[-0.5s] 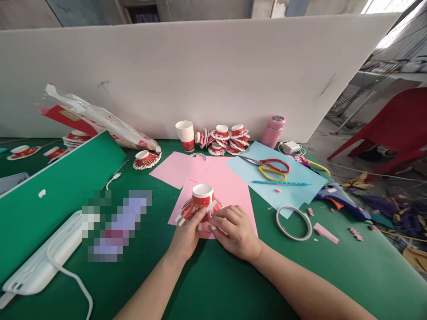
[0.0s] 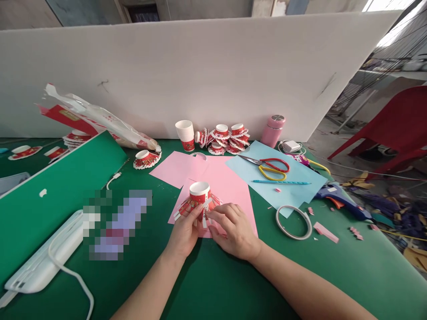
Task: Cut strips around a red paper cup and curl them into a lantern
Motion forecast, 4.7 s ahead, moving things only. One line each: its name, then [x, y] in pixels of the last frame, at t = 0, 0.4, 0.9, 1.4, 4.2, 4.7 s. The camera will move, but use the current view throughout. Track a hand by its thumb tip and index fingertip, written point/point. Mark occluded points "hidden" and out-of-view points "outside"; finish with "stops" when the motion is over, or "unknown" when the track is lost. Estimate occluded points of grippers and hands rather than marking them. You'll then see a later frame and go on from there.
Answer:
left hand: [203, 203]/[202, 197] [205, 204]/[205, 196] [211, 209]/[211, 198] [204, 205]/[205, 199] [211, 211]/[213, 209] [211, 214]/[212, 213]
right hand: [212, 223]/[205, 215] [215, 217]/[211, 216] [223, 201]/[222, 203] [214, 221]/[207, 221] unknown

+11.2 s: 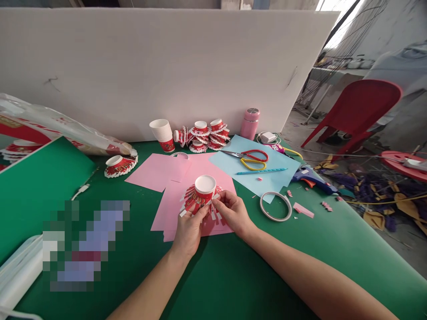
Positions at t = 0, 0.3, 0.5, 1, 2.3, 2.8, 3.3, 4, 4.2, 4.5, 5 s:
left hand: [210, 204]/[208, 195] [210, 203]/[207, 195] [209, 202]/[208, 194] [208, 202]/[207, 194] [212, 204]/[213, 194] [220, 212]/[217, 195] [204, 202]/[207, 192] [207, 200]/[204, 192] [211, 201]/[206, 191] [209, 200]/[204, 189] [212, 203]/[209, 190]

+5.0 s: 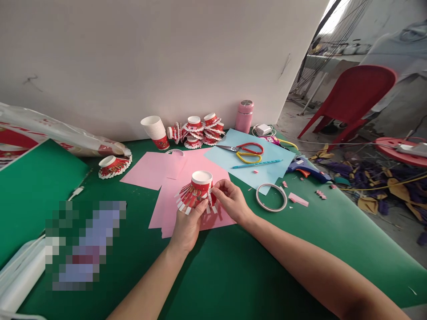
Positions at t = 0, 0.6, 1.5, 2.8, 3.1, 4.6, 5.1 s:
red paper cup with cut strips: [199, 188] [203, 189] [196, 201] [193, 191] [185, 193] [179, 199] [179, 199]
left hand: [207, 198]/[204, 185] [220, 214]/[215, 193] [203, 210]/[198, 205] [207, 201]/[201, 192] [194, 192]/[191, 187] unknown
right hand: [211, 188]/[216, 192] [216, 186]/[220, 188] [211, 199]/[216, 198] [207, 193]/[211, 196] [205, 195]/[204, 191] [196, 219]/[199, 218] [199, 215]/[198, 217]

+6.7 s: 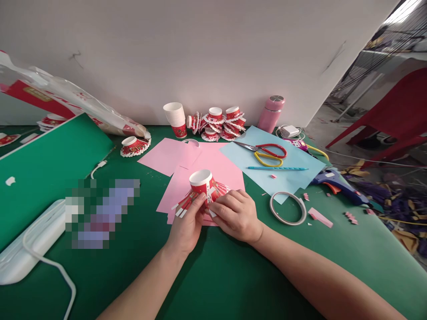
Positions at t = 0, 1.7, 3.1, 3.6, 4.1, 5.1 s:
left hand: [207, 192]/[207, 186] [213, 200]/[211, 190] [211, 195]/[208, 181] [209, 194]/[208, 182] [210, 195]/[210, 187] [207, 193]/[206, 183]
right hand: [212, 209]/[209, 207] [215, 192]/[220, 196] [218, 189]/[222, 197] [218, 190]/[222, 196] [219, 188]/[222, 193] [221, 187]/[222, 194]

